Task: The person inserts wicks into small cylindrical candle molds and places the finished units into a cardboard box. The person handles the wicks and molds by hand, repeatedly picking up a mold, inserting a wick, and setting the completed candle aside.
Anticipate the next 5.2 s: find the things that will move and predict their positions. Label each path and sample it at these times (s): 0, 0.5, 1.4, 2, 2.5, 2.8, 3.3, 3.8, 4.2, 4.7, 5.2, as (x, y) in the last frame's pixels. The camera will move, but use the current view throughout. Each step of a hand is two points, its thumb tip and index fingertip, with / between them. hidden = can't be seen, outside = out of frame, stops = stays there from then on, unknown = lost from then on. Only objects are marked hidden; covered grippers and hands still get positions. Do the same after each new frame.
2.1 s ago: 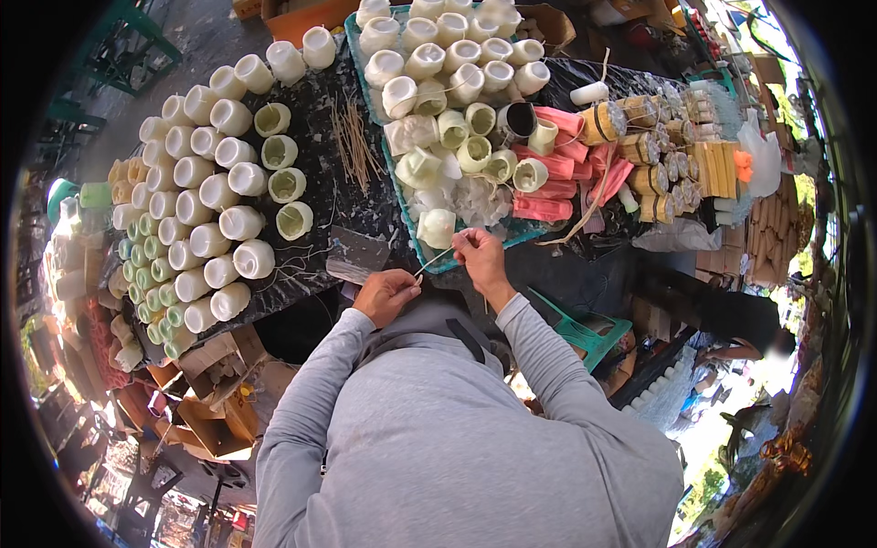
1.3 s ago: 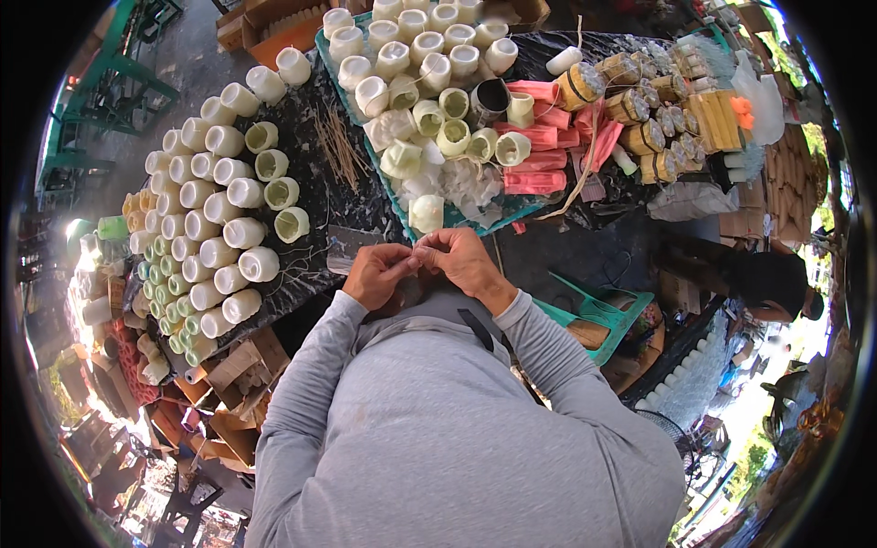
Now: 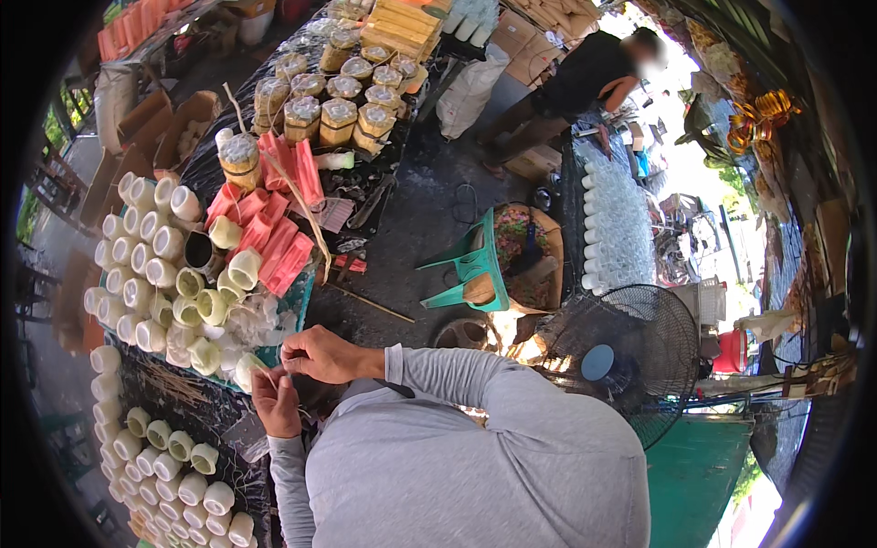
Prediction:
thin white wick string: (269, 373) (312, 358) (279, 377) (295, 377) (291, 384) (283, 382) (292, 360) (280, 370) (297, 367) (285, 377) (288, 337)
left hand: (279, 376)/(273, 377) (308, 377)/(309, 377) (275, 378)/(278, 375) (271, 407)/(273, 403) (295, 389)/(273, 371) (286, 387)/(266, 369) (290, 380)/(292, 384) (283, 378)/(284, 377) (294, 387)/(293, 389) (292, 388)/(292, 389) (288, 367)/(285, 371)
right hand: (289, 367)/(291, 363) (313, 334)/(319, 338) (279, 370)/(279, 374) (302, 336)/(305, 337) (303, 387)/(292, 383) (291, 383)/(290, 380) (295, 350)/(301, 347) (279, 374)/(285, 377) (299, 340)/(301, 346) (287, 379)/(293, 385) (301, 312)/(294, 305)

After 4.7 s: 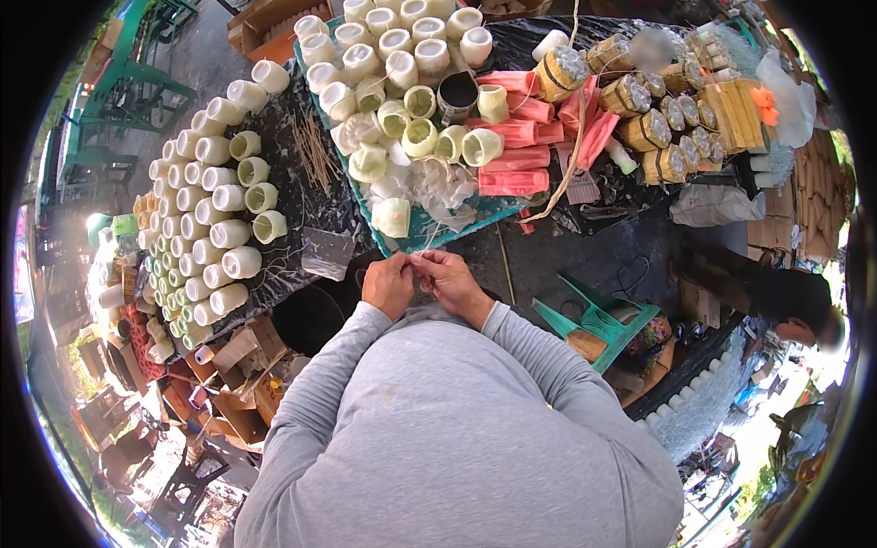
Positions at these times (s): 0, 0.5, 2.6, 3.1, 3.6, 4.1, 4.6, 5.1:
thin white wick string: (418, 251) (446, 223) (440, 232) (465, 207) (460, 214) (449, 234) hidden hidden
left hand: (412, 264)/(410, 263) (421, 242)/(414, 242) (413, 247)/(408, 247) (454, 221)/(456, 206) (448, 226)/(448, 218) (427, 245)/(421, 242) (356, 295)/(346, 291) (319, 318)/(316, 317)
right hand: (419, 255)/(416, 263) (475, 218)/(476, 207) (467, 223)/(468, 215) (476, 209)/(478, 205) (467, 217)/(470, 211) (472, 220)/(480, 223) (418, 277)/(407, 251) (293, 257)/(297, 252)

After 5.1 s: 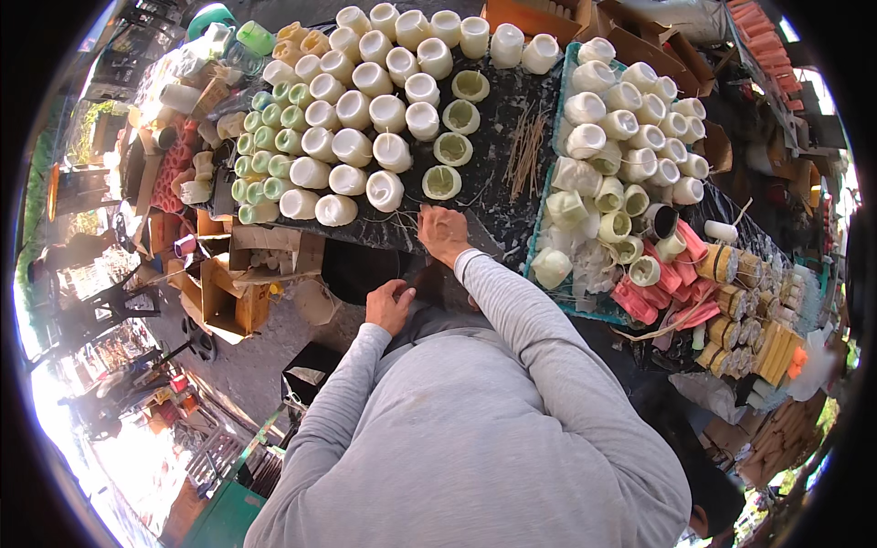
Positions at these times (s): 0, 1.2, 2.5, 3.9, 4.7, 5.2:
thin white wick string: hidden (481, 229) (552, 284) (583, 321) (570, 299) (573, 309)
left hand: (411, 291)/(403, 284) (442, 240)/(439, 239) (541, 288)/(537, 284) (572, 313)/(570, 312) (563, 298)/(559, 297) (547, 307)/(543, 303)
right hand: (422, 216)/(427, 214) (487, 242)/(492, 239) (551, 295)/(556, 285) (589, 328)/(592, 327) (589, 300)/(577, 293) (622, 308)/(614, 301)

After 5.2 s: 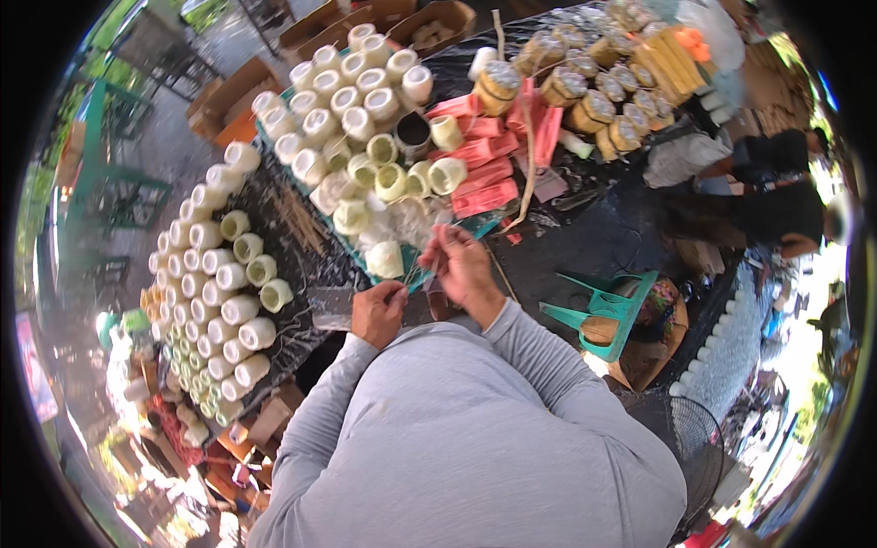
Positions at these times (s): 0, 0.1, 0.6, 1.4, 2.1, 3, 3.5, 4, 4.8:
pale cream cylindrical candle mold: (384, 259) (384, 259) (392, 261) (434, 283) (449, 281) (429, 276) (411, 287) stops
thin white wick string: (415, 271) (423, 269) (427, 273) hidden hidden (452, 260) (428, 281) (424, 283) (419, 281)
left hand: (400, 291)/(400, 291) (399, 293)/(392, 287) (394, 267)/(372, 270) (433, 299)/(417, 272) (447, 298)/(444, 268) (441, 289)/(429, 262) (416, 301)/(407, 277) stops
right hand: (445, 227)/(435, 230) (453, 226)/(444, 227) (431, 274)/(434, 266) (446, 281)/(446, 272) (493, 285)/(498, 273) (465, 264)/(461, 252) (446, 283)/(439, 273) (437, 289)/(432, 282) (433, 287)/(429, 283)

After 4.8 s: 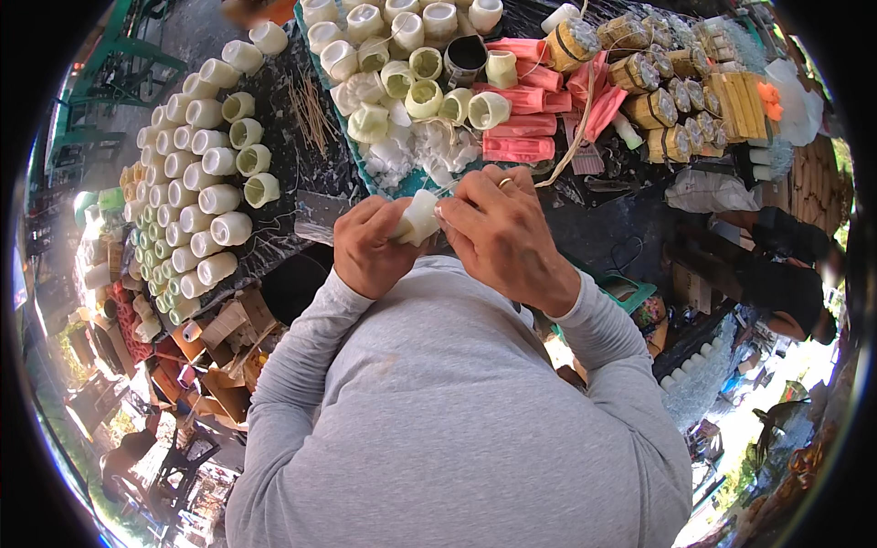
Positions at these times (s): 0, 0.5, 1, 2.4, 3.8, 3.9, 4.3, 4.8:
pale cream cylindrical candle mold: (417, 218) (415, 220) (416, 219) (403, 197) (399, 216) (397, 215) stops
thin white wick string: (436, 210) (433, 208) (435, 204) hidden hidden hidden (416, 196) (412, 202)
left hand: (422, 234)/(418, 202) (422, 235)/(416, 203) (427, 231)/(419, 198) (379, 178)/(386, 166) (392, 221)/(403, 183) (392, 221)/(407, 185) (393, 213)/(400, 175) (380, 215)/(389, 178)
right hand: (449, 222)/(447, 216) (443, 224)/(441, 215) (443, 223)/(441, 215) (454, 210)/(469, 175) (421, 224)/(416, 208) (419, 224)/(414, 207) (414, 214)/(410, 194) (411, 219)/(407, 203)

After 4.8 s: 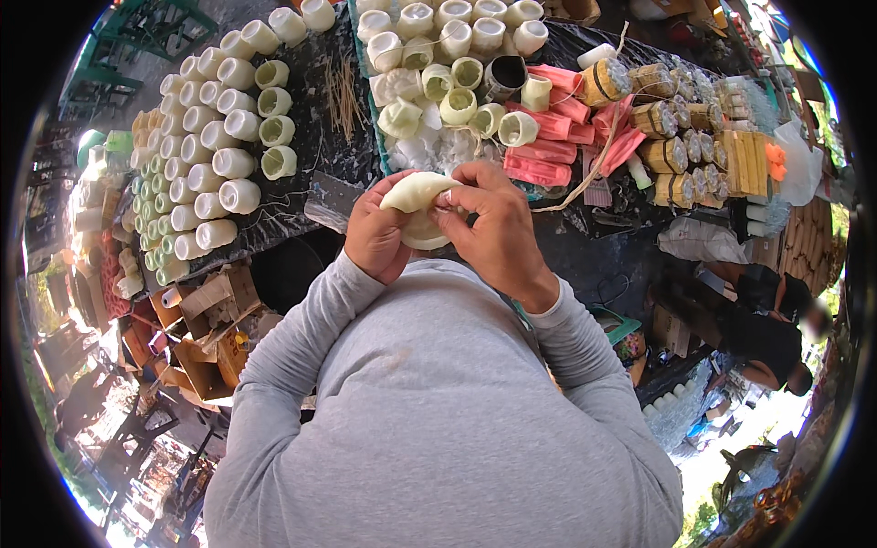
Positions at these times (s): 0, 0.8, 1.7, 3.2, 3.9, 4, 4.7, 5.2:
pale cream cylindrical candle mold: (421, 207) (398, 201) (369, 195) (407, 242) (434, 264) (433, 262) (336, 253) (289, 328)
thin white wick string: (447, 199) (423, 185) (459, 214) (437, 205) hidden hidden hidden (246, 310)
left hand: (408, 207)/(422, 173) (393, 211)/(397, 165) (365, 187)/(359, 162) (402, 234)/(399, 195) (438, 268)/(431, 235) (437, 267)/(430, 235) (339, 264)/(325, 231) (287, 322)/(274, 315)
right hand: (443, 216)/(442, 199) (420, 207)/(418, 191) (515, 223)/(520, 225) (460, 245)/(462, 194) (454, 260)/(439, 241) (449, 261)/(434, 239) (343, 250)/(332, 228) (224, 292)/(219, 285)

